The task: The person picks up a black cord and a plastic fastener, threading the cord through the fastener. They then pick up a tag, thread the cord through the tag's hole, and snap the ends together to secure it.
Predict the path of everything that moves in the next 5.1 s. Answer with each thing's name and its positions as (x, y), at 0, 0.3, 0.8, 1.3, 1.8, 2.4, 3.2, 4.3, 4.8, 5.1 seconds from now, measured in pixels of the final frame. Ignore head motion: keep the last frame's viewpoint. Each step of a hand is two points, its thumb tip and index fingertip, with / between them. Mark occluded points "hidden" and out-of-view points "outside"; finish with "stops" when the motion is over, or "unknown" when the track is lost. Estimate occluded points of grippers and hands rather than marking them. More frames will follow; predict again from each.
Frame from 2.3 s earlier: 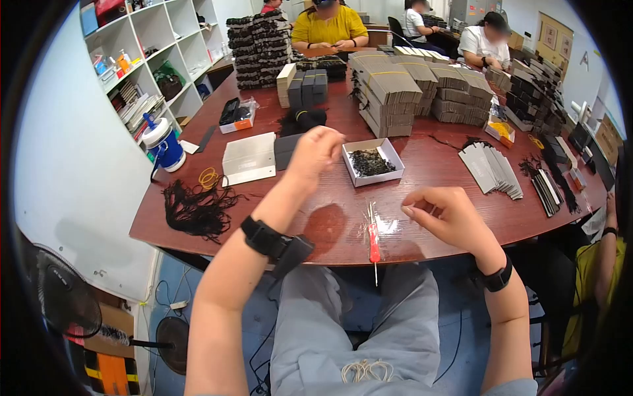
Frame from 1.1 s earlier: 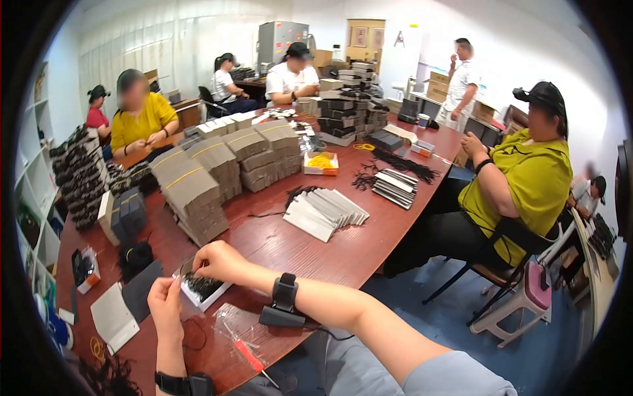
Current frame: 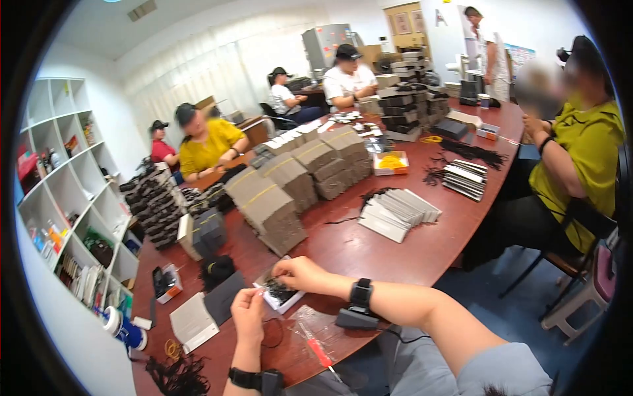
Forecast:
black cord: (275, 327) (274, 326) (273, 325) (272, 323) (273, 320) (272, 320) (259, 318) (258, 293) (263, 303) (263, 304)
small black fastener: hidden hidden hidden (265, 283) (268, 279) (265, 282) (240, 277) hidden (257, 284) (253, 284)
left hand: (260, 292)/(260, 293) (258, 289)/(259, 292) (253, 290)/(254, 290) (259, 292)/(259, 293) (263, 292)/(262, 293) (262, 291)/(263, 286) (236, 285)/(239, 279) (248, 288)/(252, 282) stops
right hand: (281, 279)/(277, 275) (279, 281)/(274, 268) (274, 280)/(271, 271) (272, 281)/(272, 269) (273, 278)/(273, 266) (271, 286)/(268, 275) (275, 333)/(272, 331) (263, 280)/(264, 283) (262, 286)/(261, 280) (265, 279)/(261, 271)

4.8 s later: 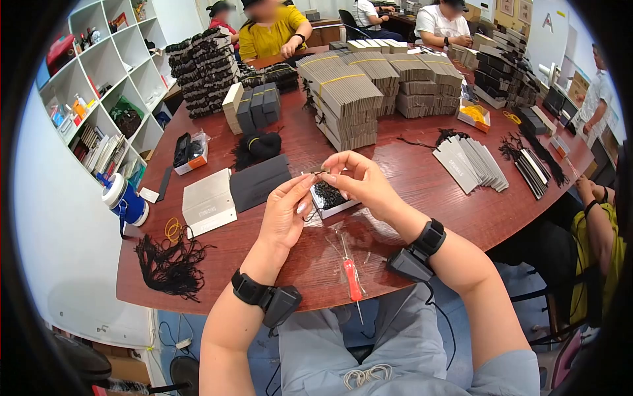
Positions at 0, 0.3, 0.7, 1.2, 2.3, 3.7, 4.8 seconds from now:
black cord: (315, 200) (313, 201) (314, 201) (314, 200) (315, 199) (336, 179) (325, 181)
right hand: (327, 177)/(325, 170) (334, 170)/(329, 158) (333, 186)/(332, 185) (344, 184)/(343, 181) (332, 169)/(326, 169) (342, 160)/(335, 156) (336, 165)/(327, 164)

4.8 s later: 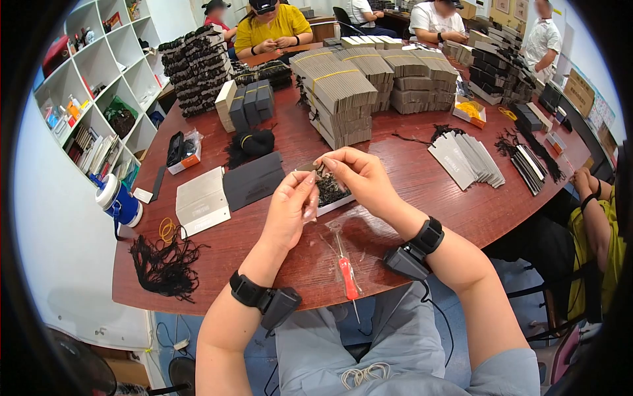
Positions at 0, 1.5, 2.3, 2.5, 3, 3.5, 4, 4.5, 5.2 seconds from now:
black cord: (318, 178) (321, 192) (317, 198) (315, 192) (311, 203) (307, 204) (307, 205) (307, 199) (307, 197)
small black fastener: hidden hidden hidden (318, 184) hidden hidden hidden (308, 175) (312, 175)
left hand: (311, 176)/(316, 178) (314, 191)/(319, 184) (316, 196)/(323, 197) (312, 191)/(319, 189) (317, 189)/(321, 184) (309, 182)/(318, 179) (309, 183)/(317, 178) (304, 180)/(310, 175) (305, 183)/(310, 175)
right hand: (330, 162)/(320, 160) (322, 180)/(311, 181) (324, 181)/(314, 187) (324, 175)/(312, 180) (322, 178)/(325, 174) (325, 177)/(329, 172) (326, 182)/(329, 175) (330, 179)/(323, 177) (329, 166)/(318, 172)

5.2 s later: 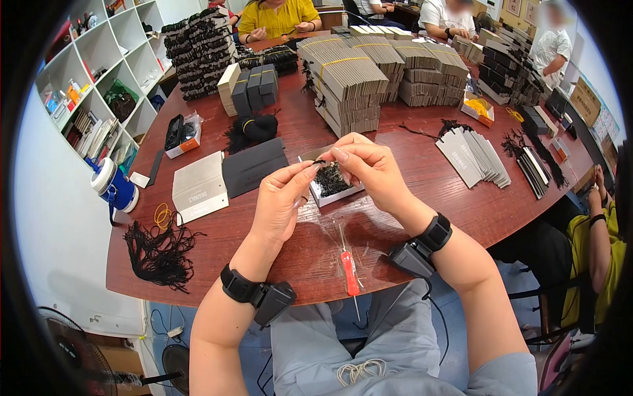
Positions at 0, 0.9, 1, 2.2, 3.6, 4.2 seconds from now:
black cord: (313, 186) (317, 196) (317, 195) (321, 164) stops
left hand: (310, 171)/(316, 163) (321, 177)/(327, 171) (321, 177)/(327, 171) (308, 167)/(315, 160) stops
right hand: (337, 154)/(325, 160) (329, 171)/(330, 164) (329, 172)/(330, 164) (331, 165)/(320, 170) (333, 160)/(322, 165) (334, 160)/(326, 168)

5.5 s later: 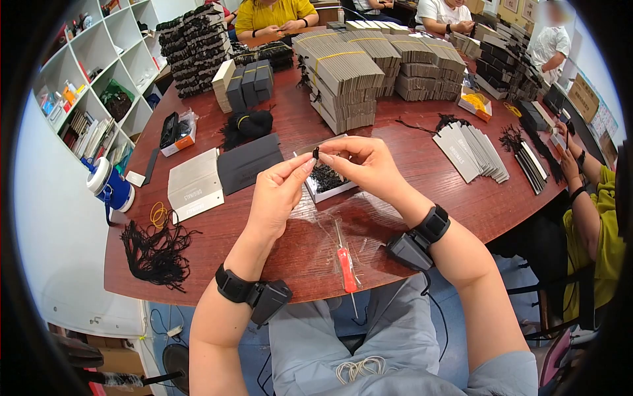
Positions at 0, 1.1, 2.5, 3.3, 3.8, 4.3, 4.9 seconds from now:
black cord: (316, 155) (327, 159) (336, 155) (317, 159) (315, 153) (323, 144) (325, 140)
light gray paper tag: hidden hidden hidden hidden hidden (236, 186) (279, 177)
left hand: (309, 165)/(315, 156) (320, 176)/(323, 159) (324, 179)/(329, 171) (314, 175)/(314, 167) (226, 198)/(228, 187) (230, 202)/(235, 173) (272, 196)/(269, 172)
right hand: (327, 160)/(321, 151) (329, 148)/(328, 153) (343, 133)/(355, 139) (322, 166)/(317, 145) (327, 153)/(330, 163) (333, 141)/(335, 152) (337, 138)/(338, 147)

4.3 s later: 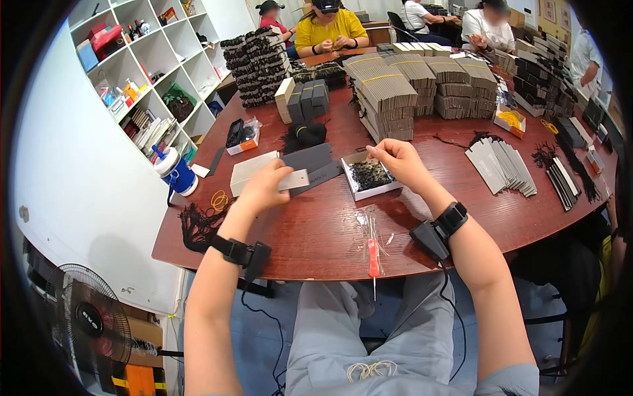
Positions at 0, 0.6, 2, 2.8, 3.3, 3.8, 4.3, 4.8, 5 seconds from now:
black cord: (362, 150) (364, 148) (369, 146) (369, 147) (381, 217) (389, 287) (375, 301) (375, 301) (399, 303)
light gray paper tag: (291, 180) (327, 177) (365, 304) (367, 296) (367, 286) (370, 287) (378, 318) (374, 317) (370, 320)
dark gray paper tag: hidden (316, 162) hidden hidden hidden hidden (380, 310) (377, 310) (372, 317)
left hand: (284, 193)/(292, 170) (320, 192)/(320, 173) (365, 316)/(365, 291) (367, 308)/(359, 286) (370, 296)/(359, 283) (370, 297)/(359, 287) (364, 319)/(374, 311) (363, 318)/(370, 310) (362, 324)/(369, 316)
right hand: (370, 148)/(372, 157) (373, 146)/(375, 154) (375, 147)/(377, 155) (375, 147)/(377, 156) (385, 288)/(381, 280) (401, 289)/(398, 284) (386, 299)/(379, 296) (383, 302)/(379, 301) (414, 291)/(410, 295)

